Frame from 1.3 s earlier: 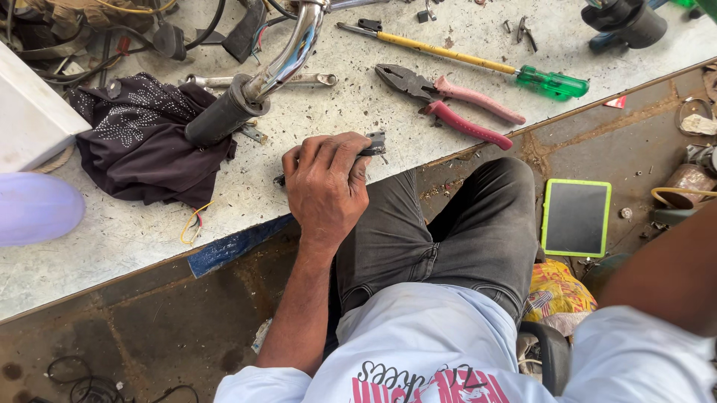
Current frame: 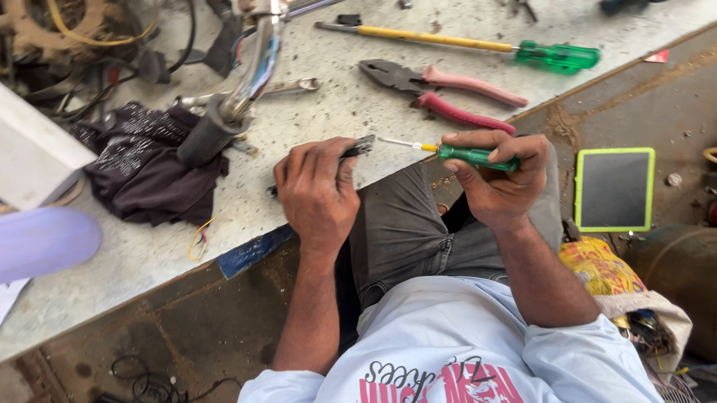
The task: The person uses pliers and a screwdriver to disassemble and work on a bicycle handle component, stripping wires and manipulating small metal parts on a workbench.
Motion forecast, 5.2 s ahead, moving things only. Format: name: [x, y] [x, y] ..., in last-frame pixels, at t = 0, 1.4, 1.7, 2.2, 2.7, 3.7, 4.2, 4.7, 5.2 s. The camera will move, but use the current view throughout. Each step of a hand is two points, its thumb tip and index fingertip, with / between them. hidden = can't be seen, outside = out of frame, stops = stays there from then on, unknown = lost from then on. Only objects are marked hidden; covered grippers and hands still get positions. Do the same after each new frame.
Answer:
black brake lever: [353, 150] [340, 185] [340, 185] [340, 185] [340, 185] [340, 185] [346, 168] [351, 156] [353, 156]
small green screwdriver: [462, 154] [461, 202] [472, 205] [412, 199] [412, 207] [401, 217] [509, 190] [467, 166] [451, 148]
left hand: [357, 153]/[351, 138] [436, 227]/[430, 203] [446, 227]/[437, 209] [408, 215]/[408, 186] [407, 216]/[397, 188] [401, 223]/[385, 204] [361, 180]/[339, 149] [345, 162]/[338, 148] [358, 161]/[342, 146]
right hand: [448, 159]/[499, 148] [480, 201]/[465, 184] [553, 197]/[539, 181] [460, 191]/[453, 186] [458, 209]/[462, 192] [416, 233]/[411, 197] [481, 195]/[515, 177] [446, 177]/[507, 152] [432, 159]/[485, 137]

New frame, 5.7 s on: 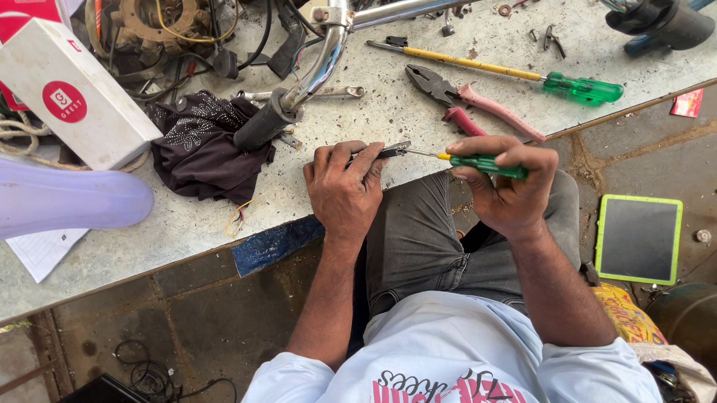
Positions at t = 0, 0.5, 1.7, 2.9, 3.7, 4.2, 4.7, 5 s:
small green screwdriver: [473, 162] [462, 163] [471, 165] [466, 157] [459, 138] [457, 144] [450, 154] [450, 158]
right hand: [460, 172]/[507, 157] [452, 171]/[496, 163] [461, 171]/[508, 166] [457, 163]/[503, 154] [451, 147]/[488, 123] [444, 154]/[490, 126] [439, 165]/[481, 145] [439, 165]/[478, 150]

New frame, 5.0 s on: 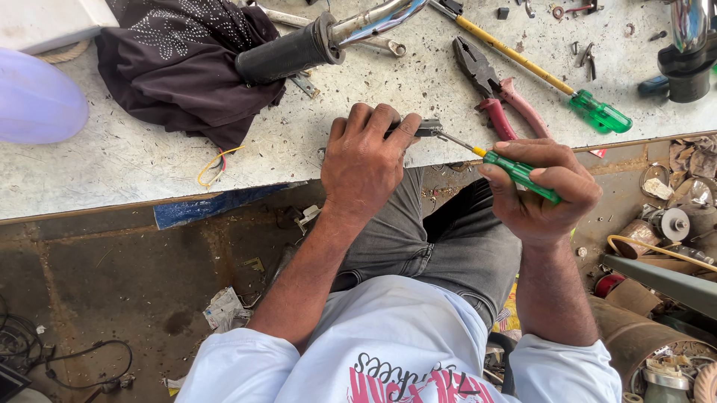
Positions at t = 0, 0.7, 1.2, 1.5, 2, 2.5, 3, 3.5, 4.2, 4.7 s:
black brake lever: [422, 129] [422, 129] [424, 129] [424, 128] [422, 128] [423, 136] [416, 140] [423, 146] [345, 151] [345, 149]
small green screwdriver: [506, 166] [517, 154] [515, 151] [512, 150] [503, 144] [502, 162] [492, 189] [490, 199] [481, 209] [471, 212]
left hand: [410, 140]/[414, 119] [407, 141]/[414, 120] [409, 141]/[416, 119] [411, 142]/[417, 120] [411, 142]/[412, 120] [413, 148]/[419, 121] [405, 159]/[439, 140] [418, 162]/[444, 149] [435, 178]/[447, 162] [444, 184]/[449, 170]
right hand: [485, 168]/[548, 170] [501, 158]/[558, 148] [501, 156]/[552, 139] [499, 155]/[556, 141] [493, 147]/[537, 140] [485, 168]/[532, 154] [476, 189]/[513, 193] [474, 198]/[516, 202] [467, 204]/[508, 223] [471, 207]/[487, 225]

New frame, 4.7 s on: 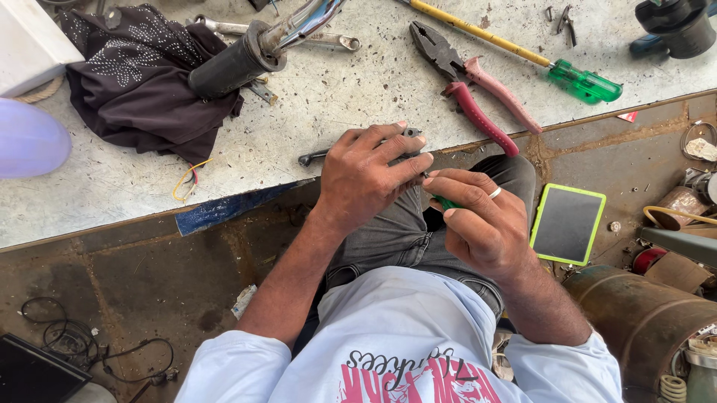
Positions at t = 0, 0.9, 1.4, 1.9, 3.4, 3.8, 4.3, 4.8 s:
black brake lever: [319, 154] [334, 152] [334, 154] [329, 154] [326, 161] [326, 164] [325, 165] [398, 139]
small green screwdriver: [444, 201] [452, 191] [453, 191] [449, 186] hidden [418, 149] [430, 145] [560, 182]
red-handled pliers: [465, 78] [472, 83] [550, 288] [518, 277] [521, 235] [535, 124] [547, 108] [547, 108]
left hand: [424, 174]/[426, 160] [426, 169]/[432, 159] [426, 171]/[432, 163] [421, 166]/[428, 162] [419, 165]/[426, 159] [435, 163]/[429, 148] [436, 165]/[430, 150] [400, 180]/[428, 144]
right hand: [446, 196]/[457, 214] [469, 120]/[490, 75] [515, 293]/[567, 282] [504, 281]/[524, 266] [515, 252]/[553, 225] [513, 157]/[566, 101] [439, 192]/[470, 118] [579, 193]/[593, 175]

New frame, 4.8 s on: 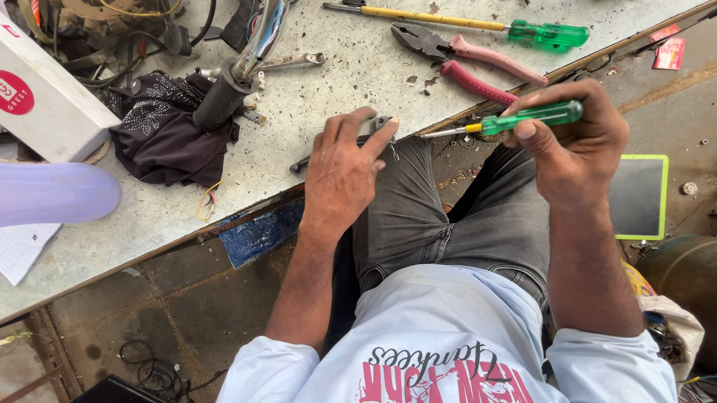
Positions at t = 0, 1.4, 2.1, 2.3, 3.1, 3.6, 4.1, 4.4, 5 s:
black brake lever: [366, 129] [378, 128] [357, 148] [352, 139] [358, 175] [360, 201] [364, 211] [366, 216] [375, 210]
small green screwdriver: [510, 121] [406, 88] stops
red-handled pliers: [454, 57] [453, 50] [437, 179] [401, 205] [418, 234] [418, 259] [423, 262] [427, 269] [429, 256]
left hand: [382, 165]/[392, 125] [381, 143]/[376, 103] [339, 133]/[344, 90] [340, 144]/[358, 102] [350, 192]/[371, 140] [378, 261]/[374, 194] [386, 259]/[382, 208] [383, 265]/[382, 215] [395, 250]/[391, 203]
right hand: [522, 124]/[537, 104] [452, 89]/[468, 49] [431, 206]/[415, 190] [414, 237]/[390, 232] [445, 269]/[402, 271] [423, 307]/[410, 298] [413, 298]/[413, 294] [418, 306]/[414, 304] [410, 289]/[412, 290]

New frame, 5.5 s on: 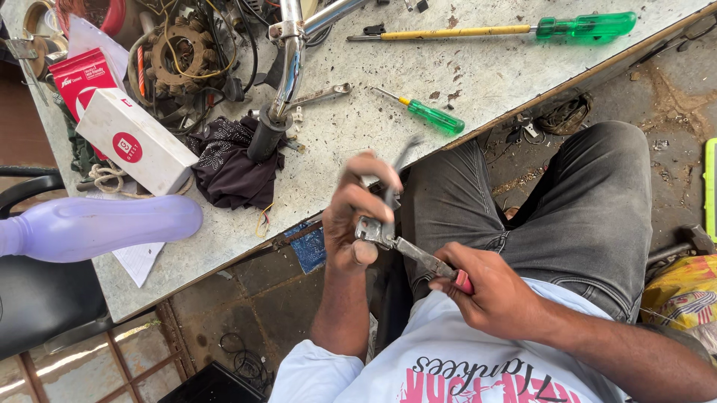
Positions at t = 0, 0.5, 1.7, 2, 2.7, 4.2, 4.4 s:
black brake lever: [389, 201] [404, 161] [413, 167] [408, 179] [379, 193] [365, 232] [375, 217]
red-handled pliers: [441, 268] [446, 242] [448, 261] [450, 261] [441, 272] [460, 263] [462, 243]
left hand: [372, 258]/[388, 207] [398, 191]/[401, 156] [411, 198]/[408, 156] [381, 207]/[406, 144] [341, 171]/[395, 144] [369, 256]/[380, 217] [398, 240]/[389, 204]
right hand: [432, 286]/[440, 271] [466, 260]/[453, 229] [446, 292]/[459, 293] [447, 294]/[460, 290] [444, 301]/[441, 294] [458, 297]/[447, 284] [458, 269]/[441, 220]

